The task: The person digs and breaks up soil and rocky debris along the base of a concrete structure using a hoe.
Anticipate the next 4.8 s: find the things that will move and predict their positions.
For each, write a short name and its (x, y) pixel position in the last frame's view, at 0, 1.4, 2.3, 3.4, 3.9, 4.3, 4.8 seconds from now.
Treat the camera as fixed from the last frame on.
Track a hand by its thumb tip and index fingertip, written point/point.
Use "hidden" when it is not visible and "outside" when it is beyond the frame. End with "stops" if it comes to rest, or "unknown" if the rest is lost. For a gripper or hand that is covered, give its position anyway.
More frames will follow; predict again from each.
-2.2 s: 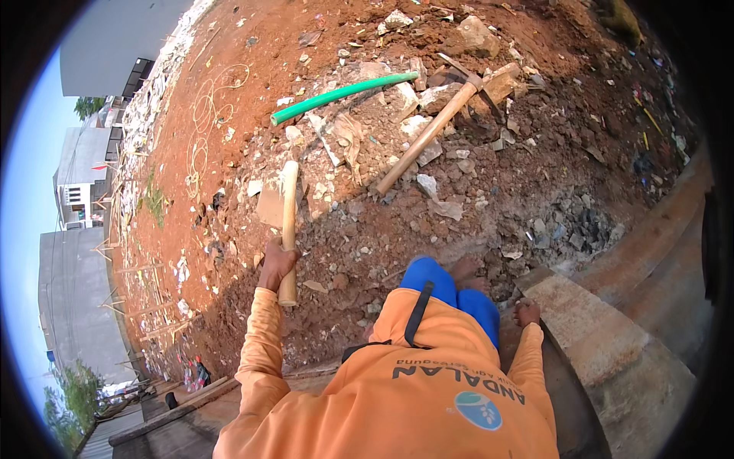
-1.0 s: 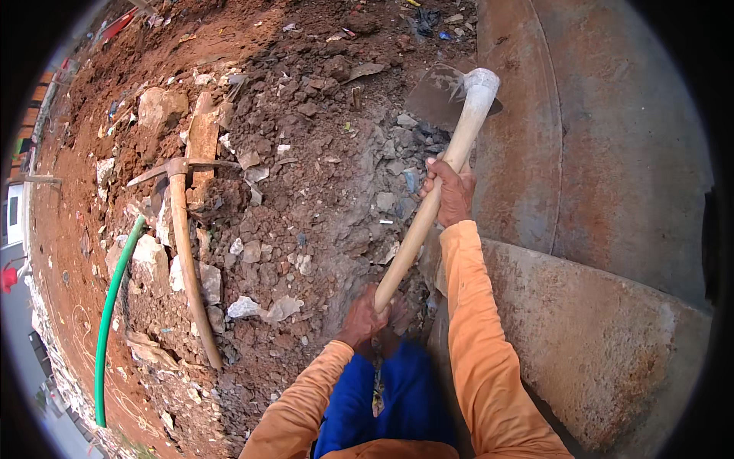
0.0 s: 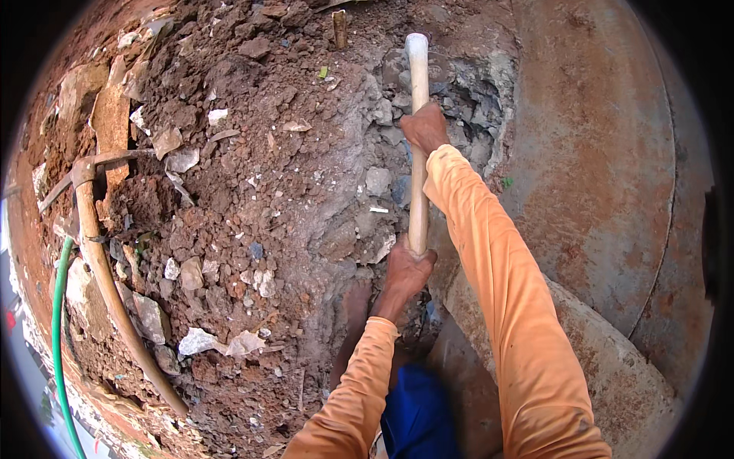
hoe with pale wooden handle: (420, 120) (450, 135) (465, 126) (422, 216) (433, 249) outside (280, 455)
left hand: (433, 254)/(424, 242) (440, 260)/(436, 250) (431, 252)/(426, 243) (451, 348)/(446, 349) (489, 381)/(487, 378) outside outside
right hand: (408, 120)/(420, 117) (439, 139)/(446, 139) (449, 125)/(456, 127) (412, 207)/(412, 214) (409, 214)/(410, 226) (260, 311)/(275, 316) outside

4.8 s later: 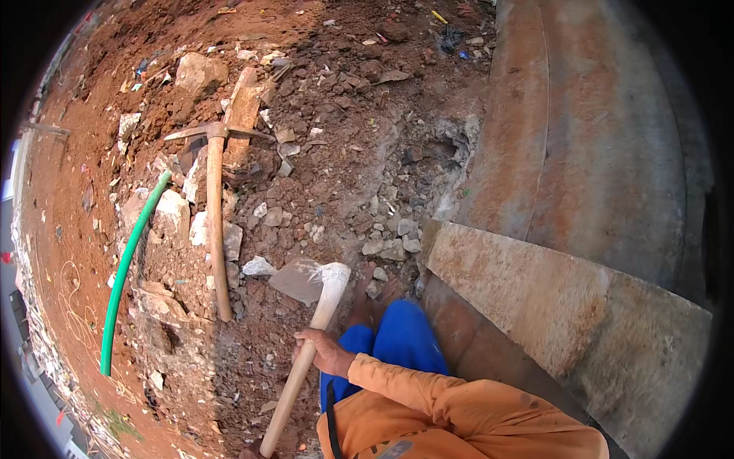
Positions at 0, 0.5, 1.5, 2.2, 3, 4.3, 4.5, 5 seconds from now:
hoe with pale wooden handle: (314, 333) (442, 153) (441, 170) (411, 217) (423, 217) (407, 216) (412, 228) (411, 238)
left hand: (276, 454)/(263, 439) (416, 231)/(412, 226) (409, 245)/(408, 240) (401, 315)/(396, 310) (399, 303)/(397, 299) (406, 288)/(401, 282) (409, 302)/(404, 298) (411, 310)/(405, 308)
right hand: (295, 336)/(300, 339) (430, 153)/(435, 156) (426, 177)/(433, 178) (399, 235)/(409, 232) (411, 227)/(420, 228) (402, 213)/(406, 216) (406, 223)/(409, 229) (404, 234)/(406, 239)

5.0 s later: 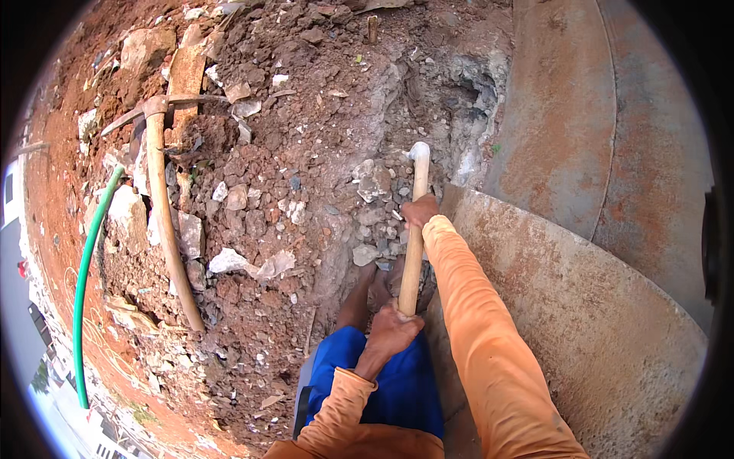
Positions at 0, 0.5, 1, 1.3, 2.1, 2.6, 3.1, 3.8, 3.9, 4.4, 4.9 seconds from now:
hoe with pale wooden handle: (417, 213) (378, 299) (218, 416) (368, 260) (401, 200) (387, 228) (353, 291) (399, 235) (426, 186) (413, 190) (413, 220)
left hand: (416, 319)/(407, 315) (344, 423)/(340, 416) outside (322, 417)/(316, 407) (410, 305)/(402, 304) (412, 333)/(407, 337) (343, 434)/(332, 428) (345, 369)/(336, 359) (382, 311)/(376, 301) (414, 282)/(408, 273) (428, 327)/(418, 317)
right hand: (408, 206)/(411, 212) (391, 223)/(390, 230) (191, 418)/(195, 419) (361, 227)/(364, 230) (394, 195)/(394, 201) (378, 230)/(382, 228) (339, 276)/(341, 280) (392, 214)/(390, 217) (419, 169)/(420, 171) (407, 189)/(414, 189) (406, 205)/(412, 213)

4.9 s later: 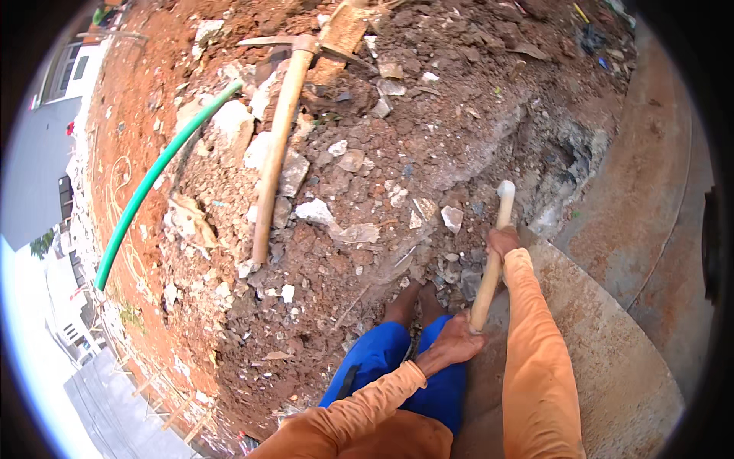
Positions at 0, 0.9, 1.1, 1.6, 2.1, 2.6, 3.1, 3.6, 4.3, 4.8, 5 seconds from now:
hoe with pale wooden handle: (498, 246) (335, 342) (397, 343) (417, 361) (434, 338) (460, 330) (450, 320) (455, 322) (459, 323) (459, 307) (499, 272)
left hand: (483, 336)/(475, 326) (278, 435)/(270, 415) (320, 441)/(316, 418) (311, 436)/(308, 420) (332, 444)/(333, 419) (376, 415)/(371, 392) (373, 403)/(370, 389) (374, 418)/(375, 403) (397, 424)/(391, 410) (401, 410)/(391, 394) (435, 374)/(426, 357)
right hand: (491, 231)/(493, 240) (337, 296)/(344, 294) (414, 282)/(421, 285) (460, 294)/(463, 300) (435, 300)/(433, 302) (472, 283)/(475, 292) (460, 276)/(463, 286) (463, 281)/(461, 293) (462, 277)/(464, 289) (457, 276)/(457, 281) (490, 256)/(490, 260)

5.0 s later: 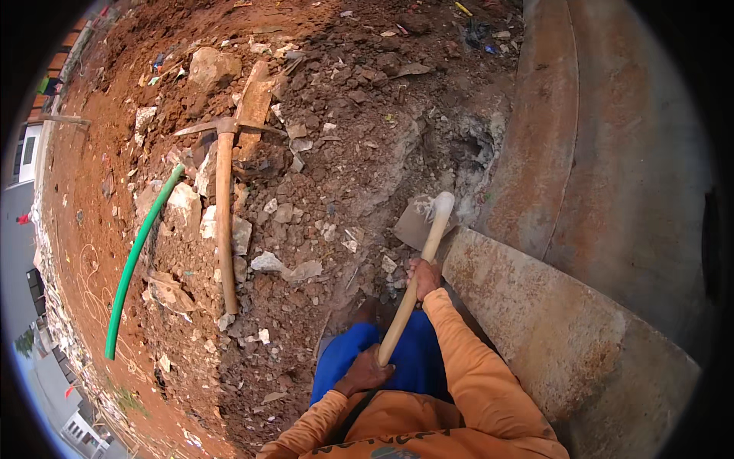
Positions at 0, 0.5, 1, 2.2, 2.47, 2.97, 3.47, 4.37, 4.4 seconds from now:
hoe with pale wooden handle: (422, 269) (435, 200) (407, 249) (216, 383) (209, 418) (199, 375) (206, 379) (203, 393) (204, 393)
left hand: (394, 365)/(383, 354) (409, 275)/(406, 268) (402, 318)/(397, 315) outside outside (186, 420)/(172, 416) (210, 425)/(199, 426) (201, 416)/(199, 412) (201, 416)/(199, 412)
right hand: (413, 258)/(414, 261) (427, 197)/(434, 200) (403, 241)/(404, 246) (227, 349)/(228, 348) (205, 396)/(204, 393) (414, 289)/(413, 287) (432, 333)/(431, 330) (408, 390)/(410, 387) (407, 391)/(408, 389)

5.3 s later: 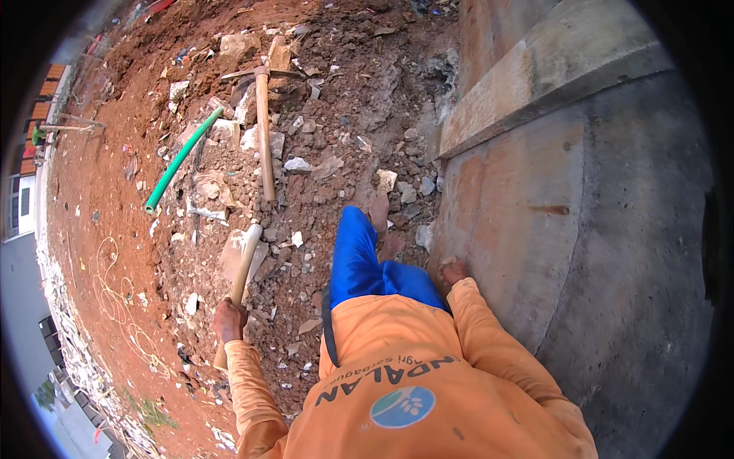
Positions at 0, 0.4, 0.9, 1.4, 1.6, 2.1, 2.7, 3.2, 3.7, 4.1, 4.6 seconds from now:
hoe with pale wooden handle: (241, 278) (241, 281) (243, 289) (243, 295) (243, 296) (243, 291) (241, 293) (242, 295) (247, 306) (246, 307) (254, 291)
left hand: (236, 305)/(232, 305) (239, 308)/(235, 308) (241, 312)/(243, 313) (243, 318)/(243, 319) (244, 320)/(241, 319) (244, 318)/(238, 314) (244, 318)/(240, 318) (243, 317)/(240, 317) (250, 321)/(249, 323) (252, 323)/(249, 324) (258, 326)/(250, 325)
right hand: (441, 268)/(441, 264) (447, 267)/(448, 264) (461, 250)/(460, 247) (454, 252)/(454, 248) (454, 254)/(453, 250) (464, 256)/(464, 253) (462, 245)/(460, 240) (473, 225)/(472, 220) (462, 237)/(461, 231) (460, 237)/(458, 230) (452, 251)/(451, 245)

